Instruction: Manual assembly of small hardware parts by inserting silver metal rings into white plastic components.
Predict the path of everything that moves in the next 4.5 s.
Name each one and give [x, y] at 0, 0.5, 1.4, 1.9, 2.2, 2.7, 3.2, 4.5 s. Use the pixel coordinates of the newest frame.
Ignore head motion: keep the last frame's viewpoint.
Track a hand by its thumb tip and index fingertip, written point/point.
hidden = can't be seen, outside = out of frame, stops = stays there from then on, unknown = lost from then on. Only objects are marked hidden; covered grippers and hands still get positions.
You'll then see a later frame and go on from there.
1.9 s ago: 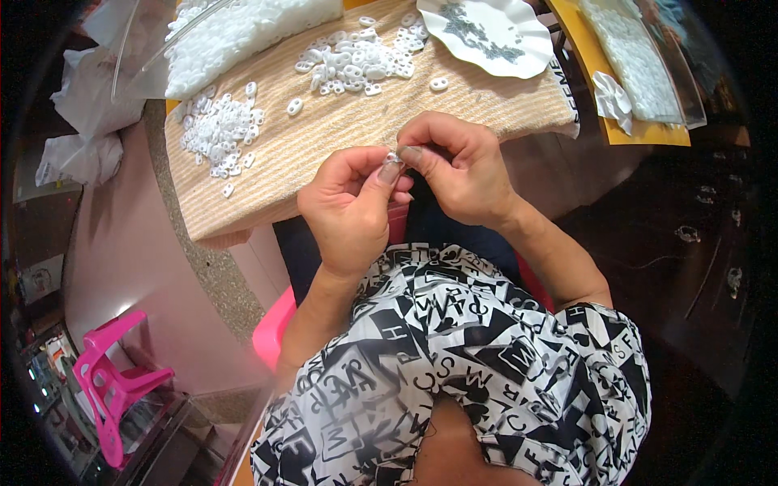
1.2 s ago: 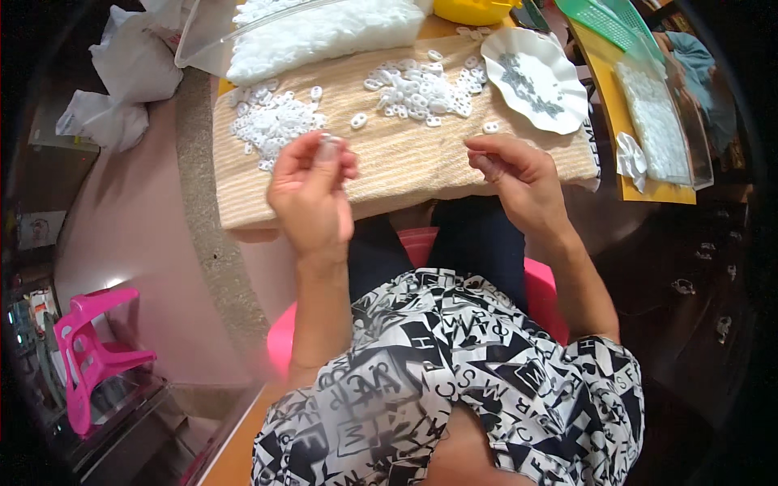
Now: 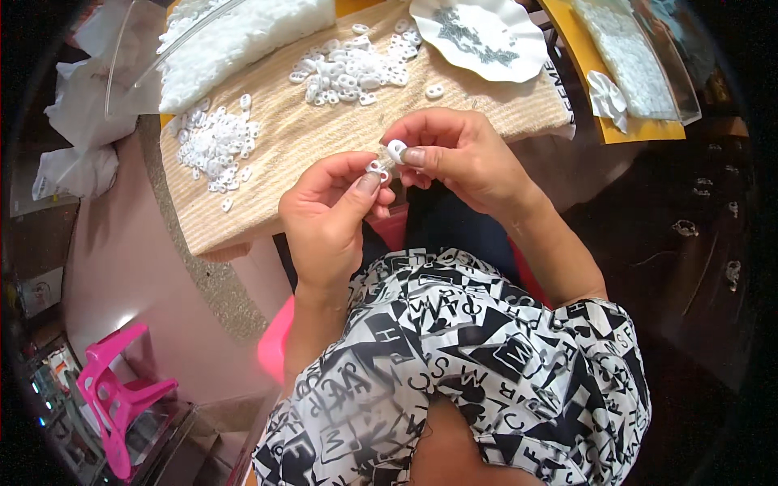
white plastic two-ring insert: [378, 171] [379, 172] [390, 172] [382, 173] [385, 176] [389, 179] [388, 180] [395, 194]
white oval plastic housing: [396, 151] [399, 153] [397, 157] [398, 163] [410, 152] [409, 160] [409, 163] [399, 181]
left hand: [371, 175]/[370, 155] [372, 177]/[371, 157] [381, 178]/[383, 159] [374, 180]/[376, 161] [379, 179]/[377, 162] [384, 184]/[381, 167] [384, 185]/[382, 168] [400, 204]/[385, 172]
right hand: [409, 154]/[388, 138] [417, 151]/[391, 139] [407, 151]/[402, 147] [410, 167]/[389, 151] [426, 159]/[401, 135] [421, 165]/[399, 143] [421, 168]/[399, 149] [411, 183]/[403, 174]

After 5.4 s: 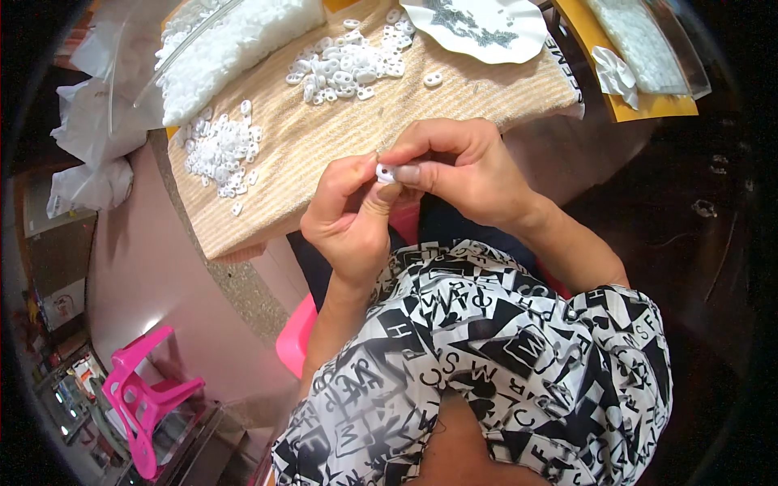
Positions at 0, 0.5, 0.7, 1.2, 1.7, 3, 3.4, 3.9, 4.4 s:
white plastic two-ring insert: [384, 180] [388, 165] [389, 165] [397, 99] hidden hidden hidden hidden hidden
white oval plastic housing: [384, 173] [388, 155] [390, 155] [399, 91] hidden hidden hidden hidden hidden
left hand: [393, 182]/[375, 163] [390, 180]/[372, 144] [388, 176]/[372, 143] [373, 166]/[361, 143] [332, 148]/[317, 138] [303, 102]/[300, 91] [326, 110]/[324, 94] [315, 98]/[321, 91] [326, 133]/[324, 120]
right hand: [400, 172]/[386, 166] [408, 151]/[386, 142] [407, 152]/[387, 144] [410, 87]/[399, 76] outside [471, 13]/[464, 9] [474, 17]/[467, 6] [492, 11]/[483, 6] [387, 126]/[380, 126]

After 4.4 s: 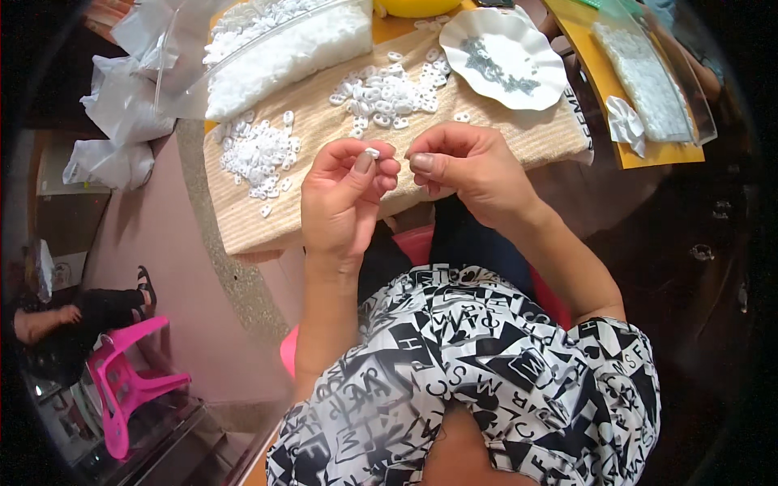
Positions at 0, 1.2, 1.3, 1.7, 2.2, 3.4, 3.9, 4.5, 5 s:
white plastic two-ring insert: [372, 153] [417, 187] [416, 187] [419, 189] [413, 182] [421, 202] [405, 182] [417, 192] [412, 183]
small silver metal spring: [406, 157] [418, 176] [418, 176] [418, 181] [415, 172] hidden [421, 167] [419, 187] [413, 178]
left hand: [368, 156]/[367, 145] [407, 196]/[407, 177] [408, 196]/[407, 178] [410, 196]/[409, 181] [407, 188]/[403, 177] [415, 203]/[416, 199] [402, 188]/[395, 176] [415, 195]/[410, 185] [411, 189]/[406, 184]
right hand: [421, 158]/[415, 157] [432, 167]/[420, 170] [432, 168]/[420, 171] [430, 175]/[421, 179] [429, 168]/[414, 165] [427, 192]/[425, 195] [436, 169]/[424, 164] [425, 182]/[424, 186] [421, 179]/[418, 174]

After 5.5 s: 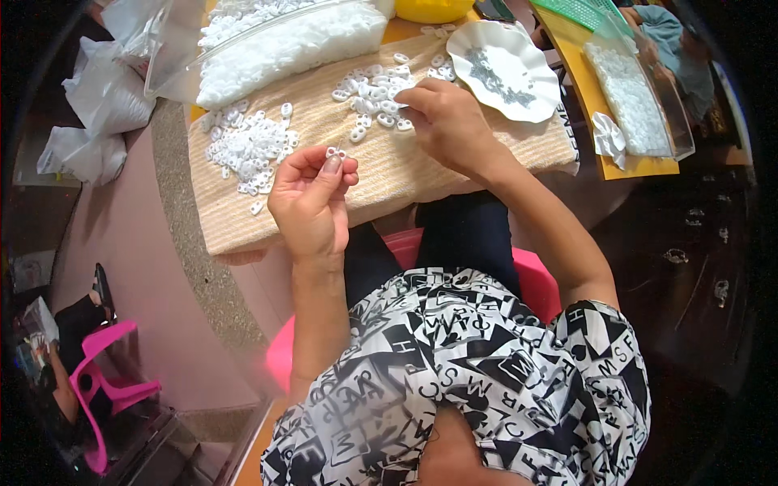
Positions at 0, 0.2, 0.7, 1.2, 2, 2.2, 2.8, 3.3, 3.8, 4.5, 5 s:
white plastic two-ring insert: [336, 153] [338, 152] [367, 160] [397, 174] [409, 180] [408, 177] [418, 186] [422, 189] [426, 188] [429, 201] [430, 204]
white oval plastic housing: hidden hidden [422, 115] [438, 138] [445, 150] [443, 154] [438, 167] [440, 173] [433, 177] [434, 189] [432, 197]
left hand: [334, 159]/[325, 149] [334, 159]/[325, 148] [363, 167]/[357, 152] [392, 178]/[386, 164] [402, 187]/[398, 170] [401, 186]/[396, 167] [412, 194]/[406, 174] [416, 197]/[412, 180] [416, 194]/[414, 177] [431, 208]/[426, 174] [437, 213]/[429, 188]
right hand: [411, 111]/[406, 102] [398, 105]/[398, 102] [422, 116]/[413, 100] [448, 136]/[426, 126] [450, 158]/[438, 148] [455, 151]/[442, 139] [450, 171]/[435, 157] [453, 178]/[438, 165] [444, 182]/[429, 167] [445, 191]/[443, 189] [438, 196]/[438, 194]

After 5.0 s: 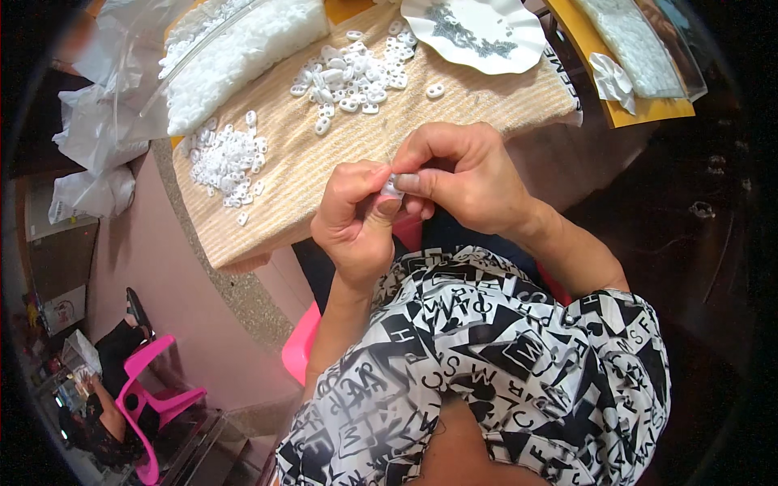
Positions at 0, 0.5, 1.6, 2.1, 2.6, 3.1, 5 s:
white plastic two-ring insert: [391, 192] [386, 187] [379, 177] [379, 175] [378, 181] [378, 178] hidden
white oval plastic housing: [393, 183] [387, 182] [383, 169] [382, 166] [382, 173] [383, 169] hidden
left hand: [400, 201]/[387, 175] [399, 195]/[384, 174] [385, 185]/[375, 151] [380, 181]/[375, 154] [377, 185]/[375, 157] [376, 184]/[371, 152] [325, 123]/[319, 113]
right hand: [401, 181]/[400, 179] [397, 179]/[398, 182] [398, 168]/[387, 163] [395, 168]/[386, 161] [396, 174]/[385, 167] [395, 168]/[387, 166] [488, 18]/[476, 13]

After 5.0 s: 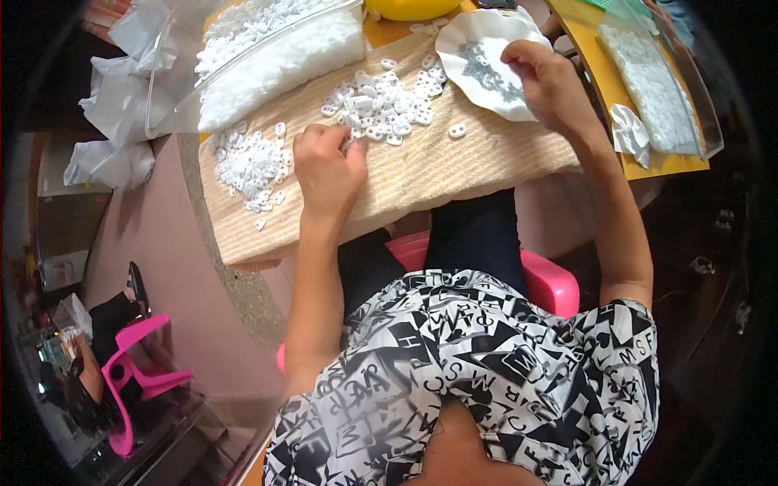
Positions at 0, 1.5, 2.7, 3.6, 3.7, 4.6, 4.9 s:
white plastic two-ring insert: hidden [394, 201] [384, 190] [307, 187] [311, 187] [405, 208] [409, 212]
white oval plastic housing: [347, 154] [347, 154] [347, 154] [345, 148] [354, 148] [423, 193] [428, 189]
left hand: [352, 143]/[347, 133] [387, 211]/[383, 191] [385, 195]/[377, 185] [305, 190]/[301, 181] [309, 190]/[304, 181] [402, 215]/[402, 196] [406, 218]/[407, 201]
right hand: [518, 63]/[508, 56] [411, 182]/[403, 189] [402, 189]/[395, 187] [357, 147]/[352, 145] [358, 147]/[355, 144] [434, 198]/[413, 178] [431, 186]/[425, 182]

